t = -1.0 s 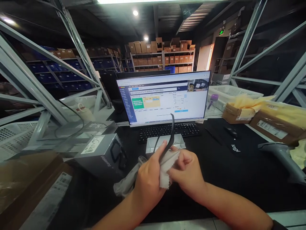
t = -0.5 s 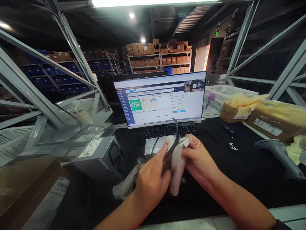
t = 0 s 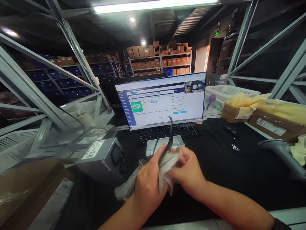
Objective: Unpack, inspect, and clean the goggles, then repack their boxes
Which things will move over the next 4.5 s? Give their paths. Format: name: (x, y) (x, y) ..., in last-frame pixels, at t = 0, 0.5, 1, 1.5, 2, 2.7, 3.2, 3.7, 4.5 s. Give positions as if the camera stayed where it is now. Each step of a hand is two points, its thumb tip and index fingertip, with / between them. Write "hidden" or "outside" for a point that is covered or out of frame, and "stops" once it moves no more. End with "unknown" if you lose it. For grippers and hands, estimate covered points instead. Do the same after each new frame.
light grey cleaning cloth: (168, 167) (169, 163) (181, 164) (203, 134) (187, 151) (204, 133) (194, 146) (173, 150) (181, 148)
left hand: (167, 171)/(162, 148) (165, 167)/(160, 145) (162, 166)/(167, 145) (150, 166)/(164, 146) (152, 164)/(161, 146) (149, 163)/(158, 148) (149, 160)/(155, 145) (151, 160)/(155, 144) (155, 161)/(161, 148)
right hand: (164, 174)/(185, 165) (168, 167)/(184, 159) (178, 148)/(193, 143) (203, 135)/(218, 137) (185, 144)/(190, 140) (208, 128)/(214, 127) (194, 137)/(208, 146) (183, 142)/(181, 149) (178, 151)/(194, 146)

